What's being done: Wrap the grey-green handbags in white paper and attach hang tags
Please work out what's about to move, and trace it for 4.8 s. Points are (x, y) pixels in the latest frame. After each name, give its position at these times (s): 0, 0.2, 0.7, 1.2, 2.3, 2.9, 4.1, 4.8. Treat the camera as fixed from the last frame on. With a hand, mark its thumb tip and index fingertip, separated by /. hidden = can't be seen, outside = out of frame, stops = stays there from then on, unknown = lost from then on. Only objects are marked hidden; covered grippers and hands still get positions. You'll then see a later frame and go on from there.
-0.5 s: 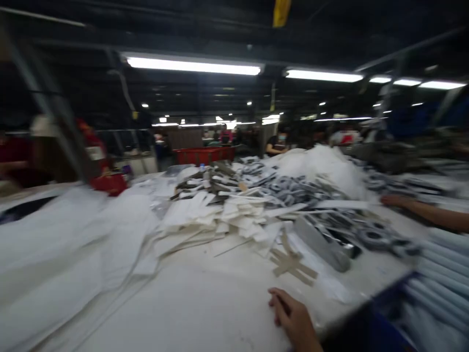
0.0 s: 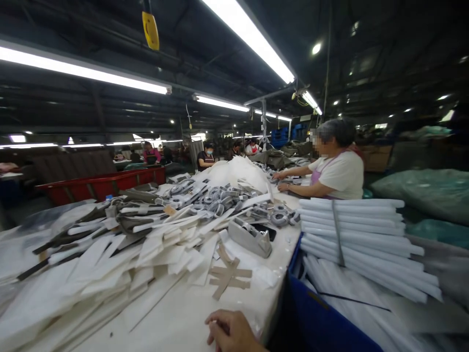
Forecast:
right hand: (206, 326)/(204, 327) (199, 313)/(195, 316) (203, 294)/(200, 304) (225, 278)/(226, 251) (266, 191)/(265, 193) (276, 189)/(276, 191) (269, 197)/(268, 199) (269, 197)/(268, 200)

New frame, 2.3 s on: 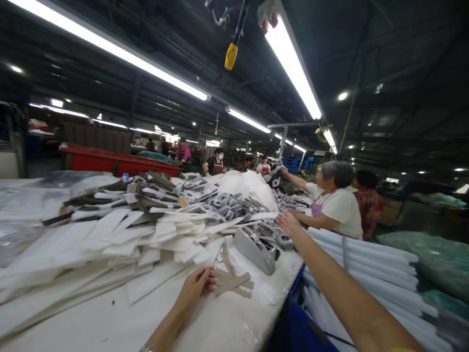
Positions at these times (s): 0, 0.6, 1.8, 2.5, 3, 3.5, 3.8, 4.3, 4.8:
left hand: (212, 268)/(214, 269) (212, 266)/(213, 268) (212, 268)/(214, 269) (213, 268)/(214, 270) (213, 268)/(214, 269) (213, 268)/(214, 269) (212, 268)/(214, 268) (211, 268)/(212, 269) (221, 223)/(223, 229)
right hand: (282, 208)/(280, 210) (291, 209)/(290, 211) (283, 215)/(280, 217) (283, 215)/(280, 217) (282, 216)/(280, 218) (284, 215)/(282, 217) (283, 218)/(280, 220) (290, 217)/(286, 219) (291, 209)/(288, 211)

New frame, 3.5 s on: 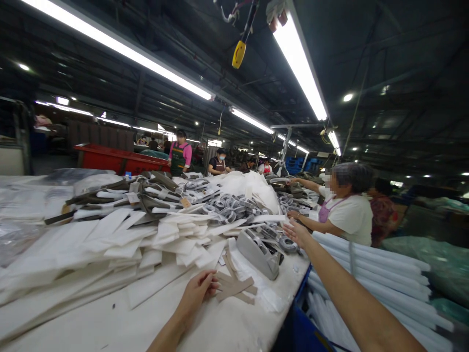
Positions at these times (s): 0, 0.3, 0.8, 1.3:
left hand: (216, 273)/(217, 273) (216, 272)/(217, 272) (214, 272)/(214, 272) (225, 226)/(227, 232)

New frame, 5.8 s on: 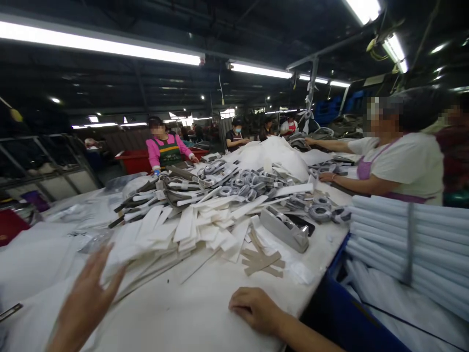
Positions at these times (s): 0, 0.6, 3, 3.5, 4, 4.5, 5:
grey-green handbag: hidden hidden (127, 330) outside outside outside hidden
grey-green handbag: hidden hidden (229, 268) (130, 271) outside stops
left hand: (137, 262)/(127, 240) (237, 259)/(237, 251) (117, 271)/(114, 258) outside unknown
right hand: (235, 311)/(228, 314) (292, 218)/(286, 214) (242, 281)/(235, 273) unknown

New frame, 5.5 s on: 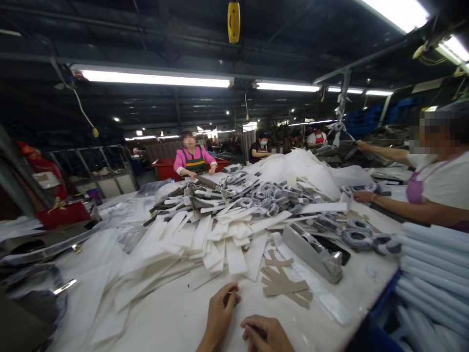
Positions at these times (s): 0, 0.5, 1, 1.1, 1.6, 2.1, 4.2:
left hand: (237, 290)/(238, 285) (237, 291)/(238, 287) (237, 291)/(238, 286) (236, 290)/(238, 286) (237, 289)/(239, 287) (237, 289)/(239, 287) (165, 236)/(159, 239)
right hand: (243, 329)/(240, 333) (244, 326)/(240, 330) (255, 312)/(248, 312) (268, 294)/(260, 292) (311, 271)/(302, 267) (321, 276)/(312, 271) (222, 243)/(233, 225)

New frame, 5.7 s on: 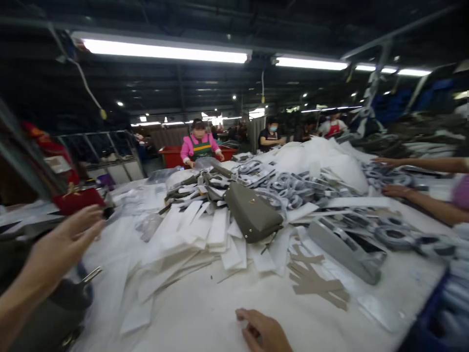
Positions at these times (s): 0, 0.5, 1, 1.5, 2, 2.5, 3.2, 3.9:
grey-green handbag: (253, 211) (262, 210) (262, 199) outside outside outside outside outside

